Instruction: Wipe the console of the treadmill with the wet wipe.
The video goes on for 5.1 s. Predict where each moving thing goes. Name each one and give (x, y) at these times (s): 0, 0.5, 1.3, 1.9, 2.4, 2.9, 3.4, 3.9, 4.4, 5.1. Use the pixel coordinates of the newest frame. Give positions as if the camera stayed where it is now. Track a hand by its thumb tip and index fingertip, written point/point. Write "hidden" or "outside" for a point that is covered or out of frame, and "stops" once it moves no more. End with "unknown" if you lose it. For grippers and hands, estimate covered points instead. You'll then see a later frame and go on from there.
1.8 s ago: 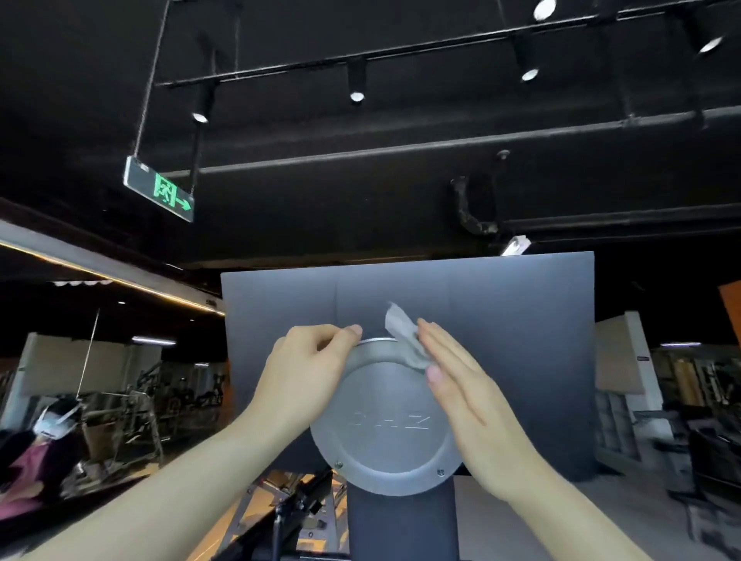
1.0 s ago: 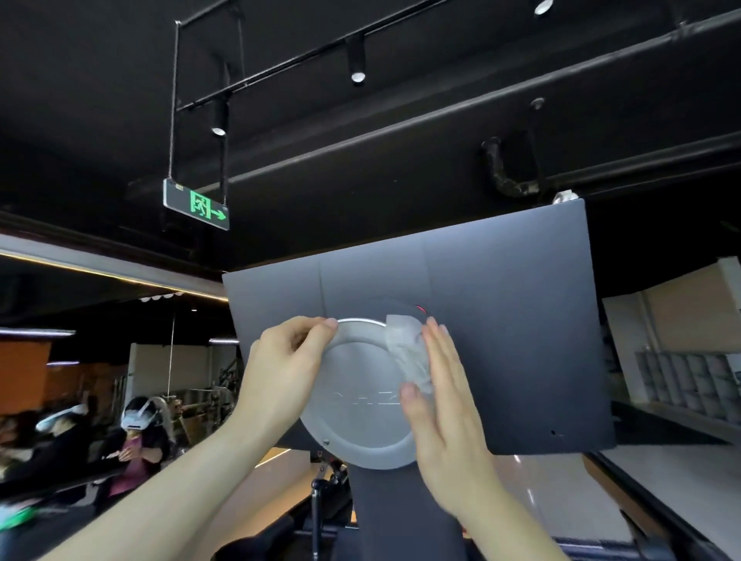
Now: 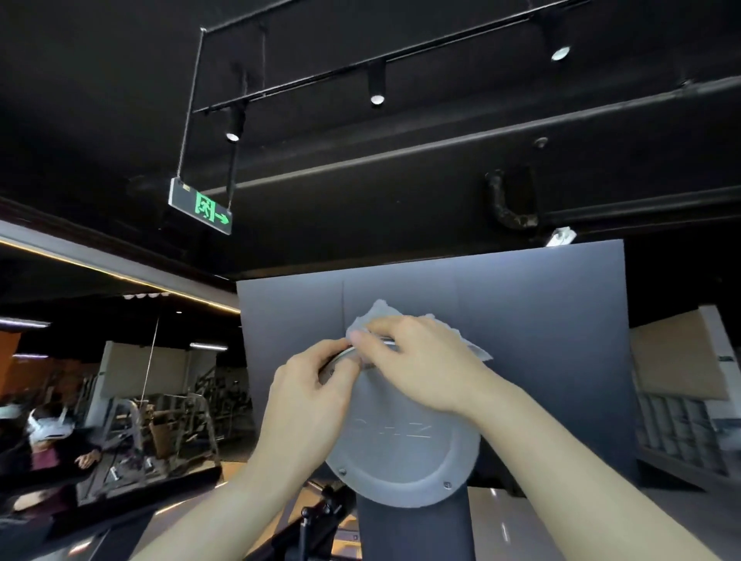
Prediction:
white wet wipe: (382, 317) (347, 329) (421, 315) (512, 387) (473, 476) outside (364, 446) (350, 447) (381, 369) (452, 366)
left hand: (357, 350)/(370, 347) (345, 371)/(364, 366) (349, 381)/(353, 336) (357, 379)/(367, 338) (350, 386)/(365, 342) (311, 416)/(322, 368) (279, 448)/(313, 394) (281, 409)/(298, 396) (311, 395)/(309, 401) (314, 420)/(315, 413)
right hand: (354, 330)/(367, 353) (352, 323)/(355, 353) (432, 327)/(407, 313) (492, 406)/(450, 402) unknown

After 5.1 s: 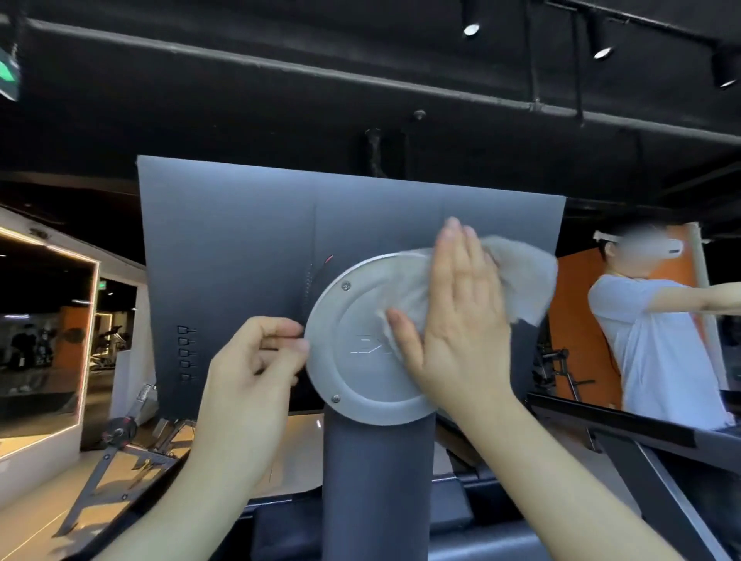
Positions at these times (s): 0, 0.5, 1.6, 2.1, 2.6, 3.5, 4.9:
white wet wipe: (480, 281) (434, 282) (309, 483) (180, 423) (148, 144) (207, 159) (191, 285)
left hand: (301, 342)/(307, 334) (300, 402)/(314, 363) (284, 489)/(310, 434) (186, 415)/(205, 413) (129, 278)/(130, 255) (156, 336)/(174, 316) (125, 369)/(155, 344)
right hand: (399, 296)/(455, 232) (364, 270)/(432, 225) (302, 426)/(298, 416) (181, 442)/(181, 437) (175, 148)/(180, 142) (240, 178)/(235, 178) (219, 280)/(209, 266)

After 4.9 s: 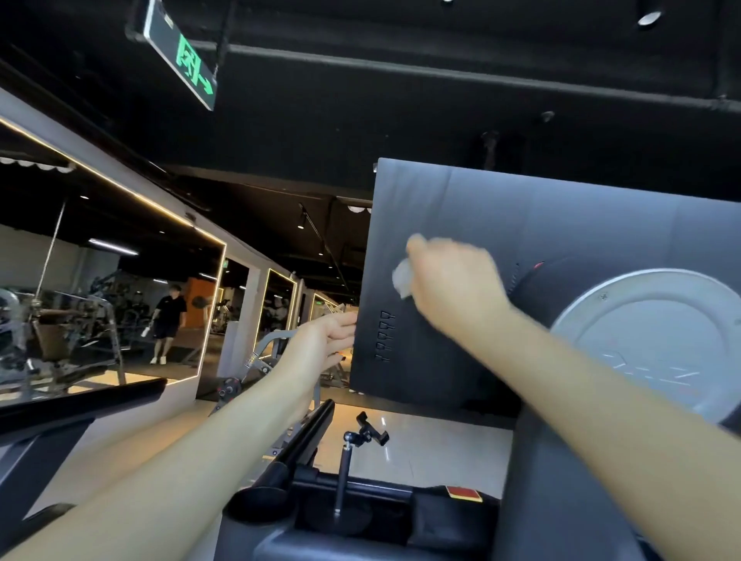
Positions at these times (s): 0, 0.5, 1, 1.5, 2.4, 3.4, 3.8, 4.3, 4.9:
white wet wipe: (403, 278) (407, 403) (417, 401) (509, 192) (451, 316) (551, 211) (539, 242) (730, 231) outside
left hand: (336, 343)/(350, 325) (337, 350)/(343, 323) (349, 355)/(344, 326) (384, 281)/(363, 237) (400, 227)/(419, 166) (467, 222)/(475, 164) (477, 222)/(489, 159) (554, 220)/(546, 167) (638, 210)/(625, 200)
right hand: (425, 276)/(424, 262) (412, 387)/(413, 387) (437, 390)/(428, 389) (541, 189)/(548, 189) (458, 305)/(466, 287) (569, 192)/(564, 193) (567, 224)/(561, 220) outside outside

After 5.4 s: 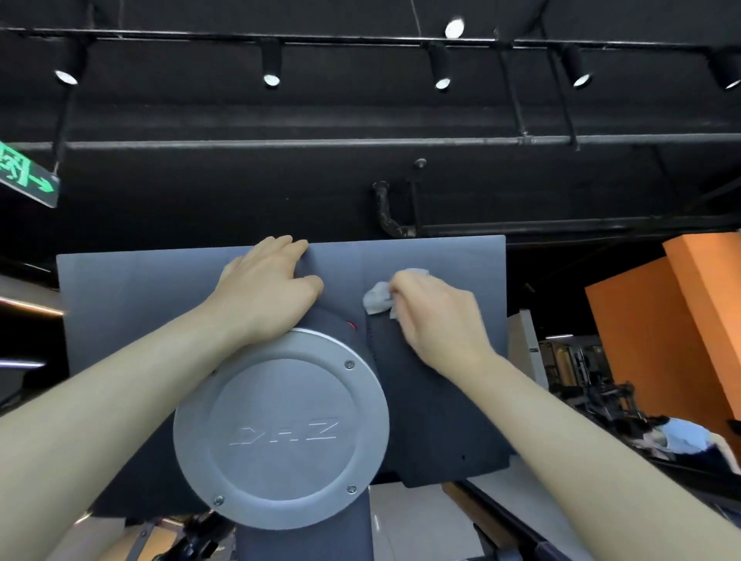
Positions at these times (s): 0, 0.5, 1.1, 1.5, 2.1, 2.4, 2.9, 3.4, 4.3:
white wet wipe: (383, 296) (355, 311) (401, 400) (392, 268) (435, 264) (451, 412) (489, 430) (494, 351) (510, 439)
left hand: (309, 276)/(308, 249) (313, 269)/(318, 277) (320, 347)/(315, 323) (327, 351)/(315, 328) (403, 323)/(372, 301) (406, 326)/(389, 256) (426, 370)/(395, 342) (422, 386)/(393, 365) (385, 422)/(360, 354)
right hand: (408, 295)/(406, 296) (380, 327)/(379, 324) (416, 428)/(406, 426) (421, 273)/(418, 275) (462, 270)/(459, 273) (461, 425)/(470, 427) (486, 420)/(504, 434) (491, 347)/(493, 350) (507, 436)/(509, 441)

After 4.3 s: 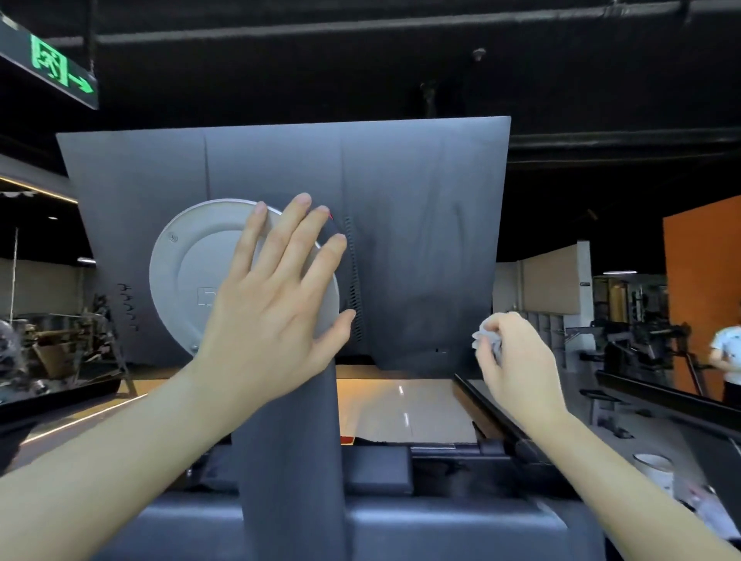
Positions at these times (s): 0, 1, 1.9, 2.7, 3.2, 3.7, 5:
white wet wipe: (486, 340) (390, 371) (337, 476) (525, 501) (548, 488) (554, 495) (586, 489)
left hand: (341, 302)/(321, 237) (320, 335)/(339, 276) (295, 356)/(292, 273) (483, 538)/(463, 497) outside/(458, 523) (498, 532)/(458, 501) (607, 492)/(521, 453)
right hand: (485, 337)/(485, 342) (391, 365)/(393, 369) (353, 441)/(337, 452) (542, 524)/(534, 527) (570, 494)/(550, 492) (564, 491)/(550, 491) (579, 477)/(585, 483)

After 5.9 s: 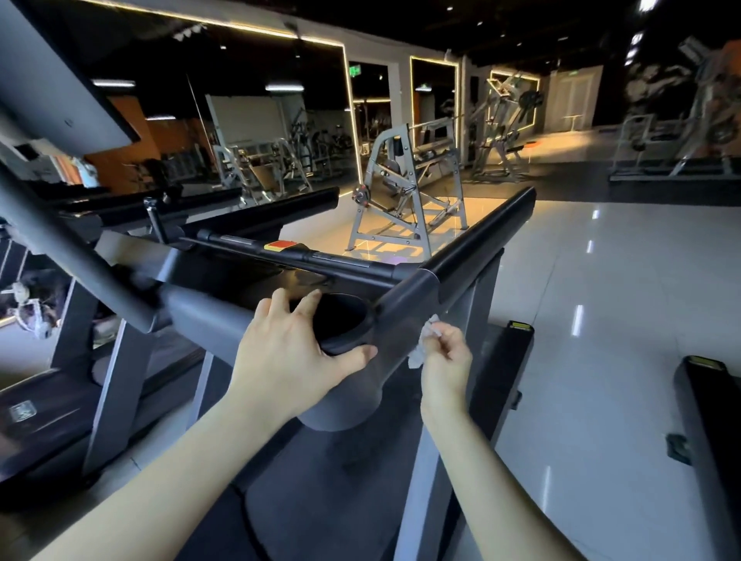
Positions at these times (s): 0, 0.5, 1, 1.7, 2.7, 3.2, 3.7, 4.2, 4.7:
white wet wipe: (424, 342) (457, 310) (470, 286) (440, 249) (468, 299) (476, 280) (480, 275) (467, 236) hidden
left hand: (374, 346)/(323, 290) (412, 312)/(360, 281) (434, 326)/(385, 323) (440, 323)/(385, 307) (434, 324)/(384, 321) (474, 276)/(435, 267) (468, 280)/(439, 258) (476, 281)/(442, 260) (477, 281)/(441, 261)
right hand: (426, 338)/(424, 330) (450, 316)/(464, 311) (471, 279)/(472, 275) (456, 245)/(437, 249) (473, 301)/(471, 289) (480, 273)/(481, 265) (484, 277)/(484, 274) (473, 245)/(469, 245) (477, 218)/(469, 224)

